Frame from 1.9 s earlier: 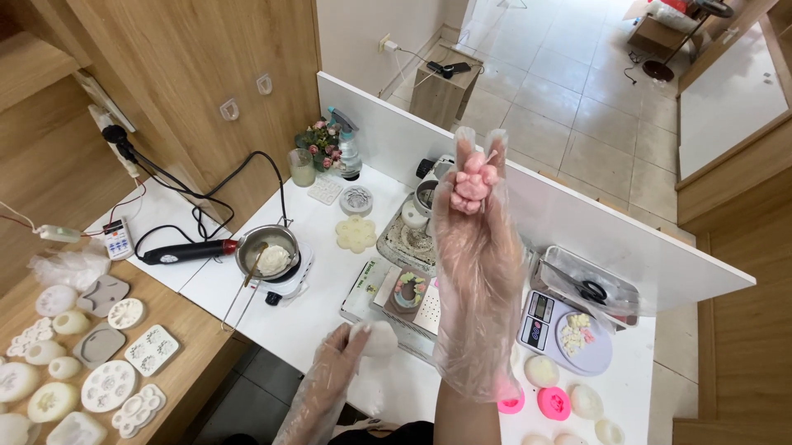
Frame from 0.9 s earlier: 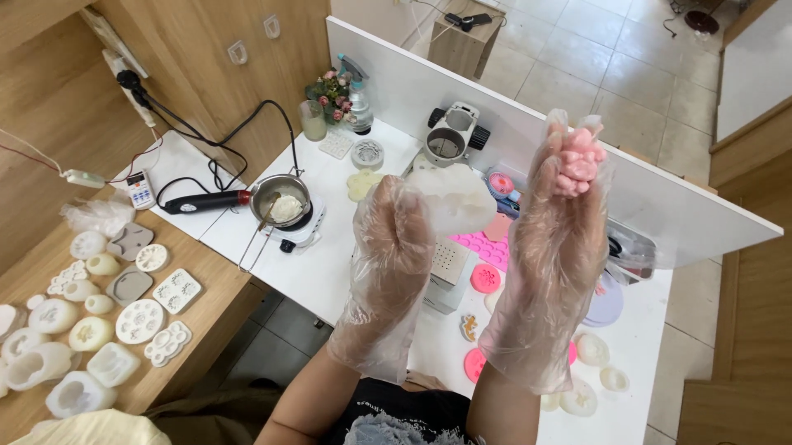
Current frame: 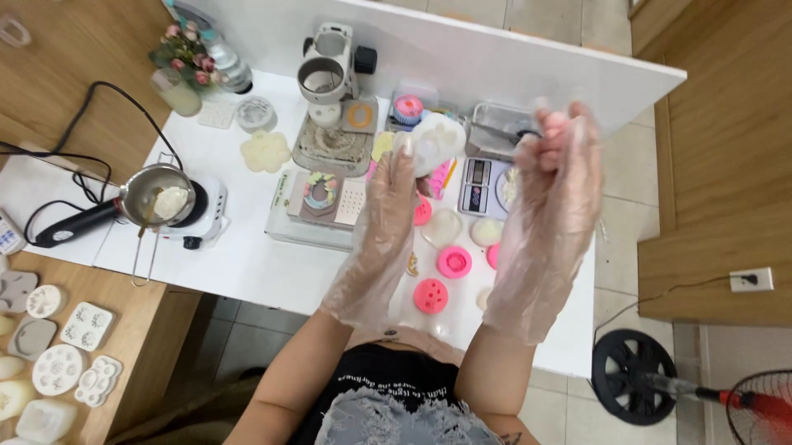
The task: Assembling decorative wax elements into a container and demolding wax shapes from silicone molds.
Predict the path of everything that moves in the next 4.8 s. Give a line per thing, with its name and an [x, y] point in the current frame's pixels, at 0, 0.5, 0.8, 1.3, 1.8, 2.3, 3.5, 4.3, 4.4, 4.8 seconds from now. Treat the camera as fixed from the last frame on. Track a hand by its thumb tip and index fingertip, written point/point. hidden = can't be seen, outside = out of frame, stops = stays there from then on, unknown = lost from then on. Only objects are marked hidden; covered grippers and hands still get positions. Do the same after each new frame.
pink wax figurine: [552, 138] [583, 168] [507, 163] [461, 165] [424, 166] [434, 175] [519, 202] [517, 215] stops
translucent white silicone figurine mold: [433, 142] [399, 300] [394, 296] [382, 290] stops
left hand: [409, 154]/[423, 155] [393, 293]/[391, 307] [390, 292]/[384, 296] [337, 291]/[332, 288] [273, 247]/[247, 237] [277, 245]/[253, 233] [286, 262]/[244, 248] [262, 255]/[234, 251] [265, 253]/[235, 246] [313, 280]/[308, 272]
right hand: [570, 127]/[563, 104] [608, 160]/[615, 143] [494, 171]/[521, 147] [446, 185]/[469, 151] [415, 182]/[432, 154] [426, 188]/[444, 168] [508, 215]/[529, 200] [575, 240]/[592, 235] [596, 243]/[610, 240] [689, 285]/[684, 287]

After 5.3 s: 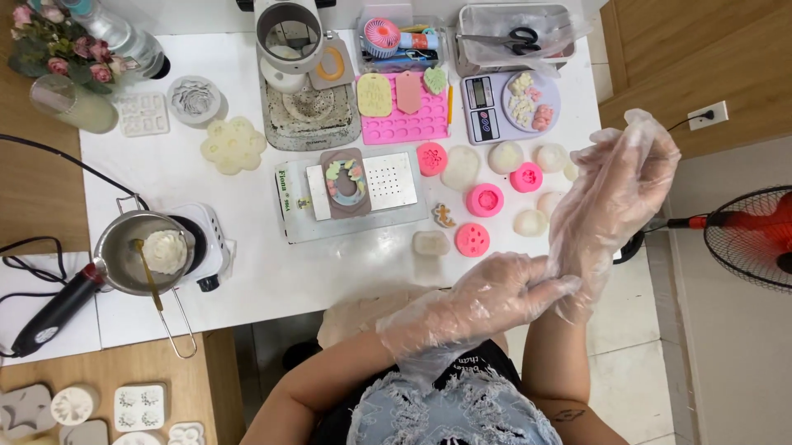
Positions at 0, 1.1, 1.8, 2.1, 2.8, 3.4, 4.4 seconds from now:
left hand: [571, 291]/[550, 285] [433, 268]/[417, 273] [424, 256]/[410, 258] [393, 253]/[399, 255] [207, 148]/[234, 158] [220, 145]/[244, 155] [209, 151]/[235, 161]
right hand: [639, 134]/[641, 129] [470, 216]/[473, 202] [431, 219]/[439, 197] [425, 212]/[437, 192] [323, 100]/[332, 67] [313, 102]/[316, 42] [309, 109]/[307, 68]

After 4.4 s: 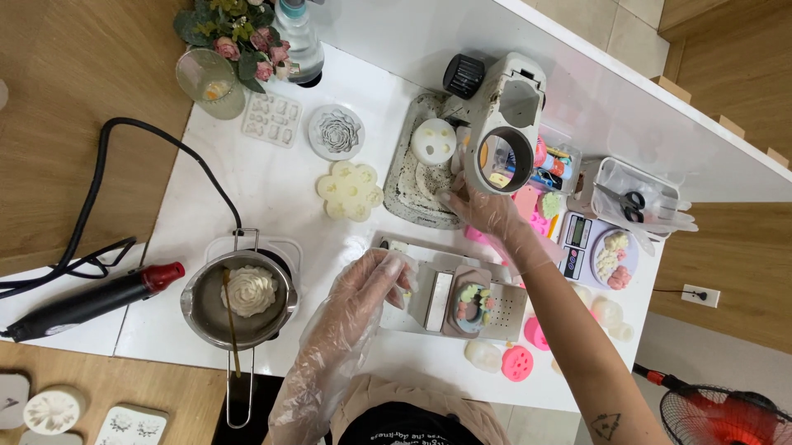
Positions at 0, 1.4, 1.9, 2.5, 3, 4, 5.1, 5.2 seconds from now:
left hand: [394, 261]/[407, 273] [512, 429]/[513, 430] [545, 425]/[545, 427] [575, 416]/[571, 414] [567, 407]/[563, 405] [564, 402]/[562, 404] [563, 408]/[561, 412] [561, 410]/[560, 412]
right hand: [445, 197]/[461, 161] [494, 360]/[525, 328] [501, 362]/[531, 331] [499, 358]/[526, 324] [494, 358]/[517, 327] [505, 365]/[530, 328] [504, 353]/[520, 325] [504, 351]/[520, 326]

